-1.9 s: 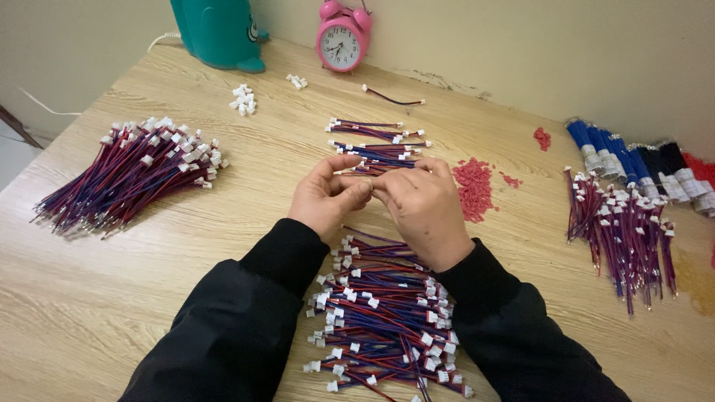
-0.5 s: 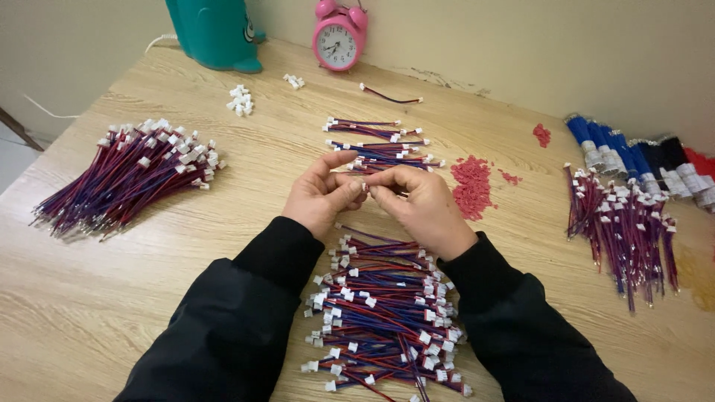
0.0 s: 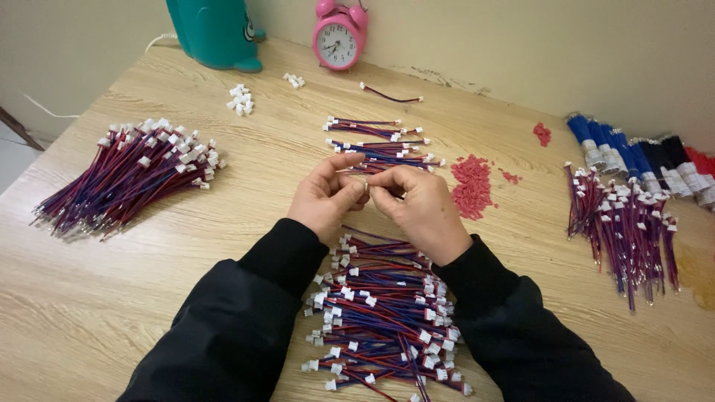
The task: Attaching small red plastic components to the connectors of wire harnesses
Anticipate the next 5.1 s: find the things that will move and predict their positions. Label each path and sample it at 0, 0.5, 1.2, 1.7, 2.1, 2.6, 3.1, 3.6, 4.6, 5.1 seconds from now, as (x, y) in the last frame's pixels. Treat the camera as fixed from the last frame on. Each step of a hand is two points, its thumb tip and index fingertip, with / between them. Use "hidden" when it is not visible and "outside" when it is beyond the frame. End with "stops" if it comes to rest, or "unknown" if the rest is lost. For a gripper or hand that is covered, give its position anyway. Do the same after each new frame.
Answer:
red and blue wire harness: (399, 193) (401, 195) (379, 234) stops
red and blue wire harness: hidden hidden (371, 178) (369, 183) (371, 157) (399, 177) (398, 178) (399, 179) (372, 181) (386, 186)
left hand: (362, 184)/(360, 158) (366, 190)/(366, 162) (342, 183)/(352, 170) (346, 192)/(343, 186) (345, 173)/(339, 165) (366, 188)/(365, 177) (362, 188)/(365, 176) (363, 188)/(365, 176) (359, 181)/(357, 172) (362, 183)/(355, 166)
right hand: (376, 189)/(367, 179) (377, 194)/(370, 184) (389, 184)/(393, 179) (385, 182)/(389, 176) (486, 180)/(487, 171) (500, 229)/(490, 224) (484, 225)/(484, 221) (477, 227)/(480, 223) (373, 190)/(374, 176) (372, 188)/(356, 166)

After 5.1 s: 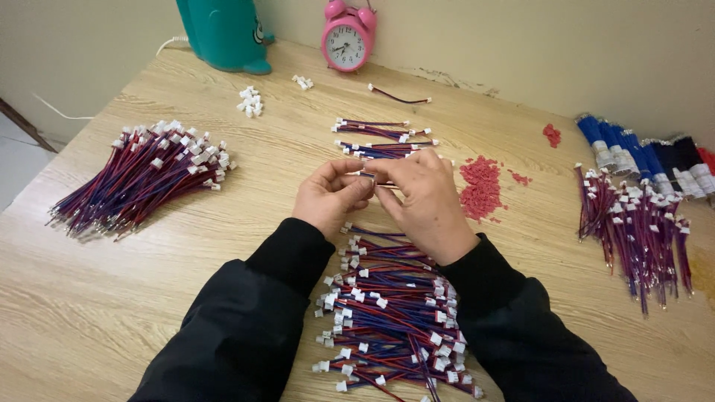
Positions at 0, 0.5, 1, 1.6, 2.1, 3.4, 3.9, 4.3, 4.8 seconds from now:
red and blue wire harness: (393, 186) (402, 187) (402, 188) (405, 189) (388, 234) stops
red and blue wire harness: hidden hidden hidden hidden (388, 178) (399, 188) (392, 196) (389, 184) (376, 177)
small red plastic clip: hidden hidden hidden hidden hidden hidden (503, 209) (518, 178) hidden
left hand: (369, 183)/(362, 166) (371, 184)/(363, 167) (371, 185)/(363, 165) (375, 185)/(374, 162) (352, 220)/(355, 211) (359, 188)/(363, 178) (357, 184)/(358, 177) (357, 178)/(353, 174) (352, 174)/(347, 164)
right hand: (379, 188)/(363, 166) (379, 189)/(376, 179) (373, 188)/(371, 181) (383, 193)/(373, 183) (397, 188)/(401, 182) (503, 210)/(505, 204) (511, 209)/(511, 205) (514, 191)/(517, 190) (373, 183)/(372, 166)

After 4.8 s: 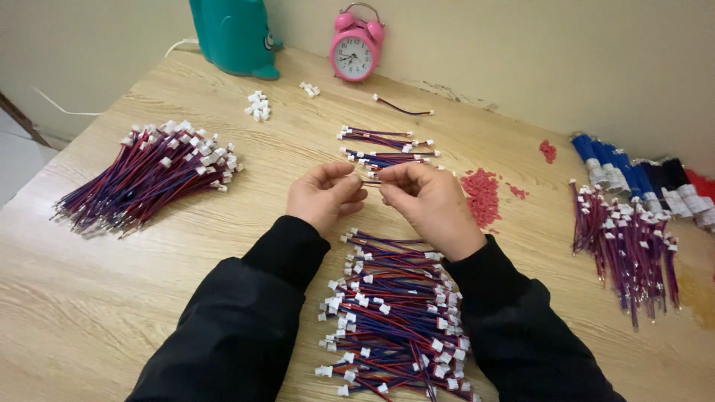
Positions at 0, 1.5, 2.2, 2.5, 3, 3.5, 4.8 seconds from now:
red and blue wire harness: (382, 184) (401, 193) (396, 232) (396, 241) stops
left hand: (358, 180)/(352, 171) (365, 186)/(358, 165) (364, 207)/(368, 187) (359, 197)/(361, 179) (359, 184)/(354, 167) (364, 189)/(363, 181) (366, 193)/(367, 184)
right hand: (380, 190)/(380, 173) (375, 193)/(370, 186) (410, 181)/(410, 174) (404, 191)/(410, 186) (400, 177)/(406, 172) (523, 218)/(526, 212) (503, 229)/(504, 222)

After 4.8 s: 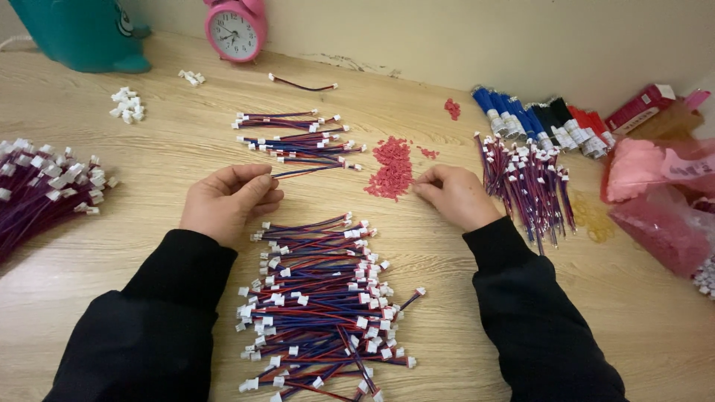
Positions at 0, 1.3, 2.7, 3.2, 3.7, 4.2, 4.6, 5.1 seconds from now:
right hand: (417, 189)/(417, 182) (416, 194)/(420, 189) (418, 179)/(419, 180) (328, 179)/(321, 163) (279, 180)/(275, 172) (273, 188)/(272, 168) (271, 187)/(270, 181) (285, 186)/(275, 178)

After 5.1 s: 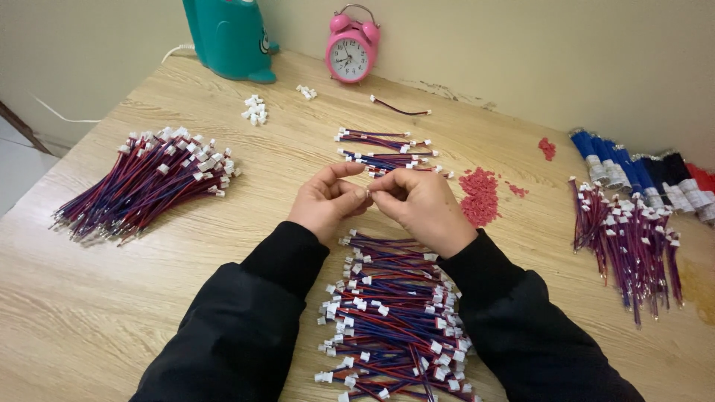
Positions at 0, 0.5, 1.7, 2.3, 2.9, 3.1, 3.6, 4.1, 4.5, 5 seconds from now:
red and blue wire harness: (400, 197) (393, 228) (389, 237) (389, 237) (389, 237) (389, 237) (389, 237) hidden hidden hidden
red and blue wire harness: hidden (397, 178) (391, 191) (389, 192) (390, 193) (389, 192) (372, 188) (388, 187) stops
small red plastic clip: hidden hidden hidden hidden (497, 209) (513, 189) hidden hidden hidden hidden
left hand: (366, 194)/(361, 169) (364, 201)/(369, 194) (354, 188)/(353, 180) (355, 188)/(354, 180) (355, 189)/(354, 181) (357, 189)/(355, 181) (355, 183)/(353, 174) (353, 181)/(346, 166) stops
right hand: (377, 196)/(370, 188) (403, 186)/(403, 176) (518, 222)/(511, 213) (511, 224)/(505, 216) (497, 214)/(501, 214) (513, 202)/(513, 201) (382, 202)/(383, 179) (368, 184)/(365, 177) (357, 187)/(359, 179) (360, 186)/(355, 185)

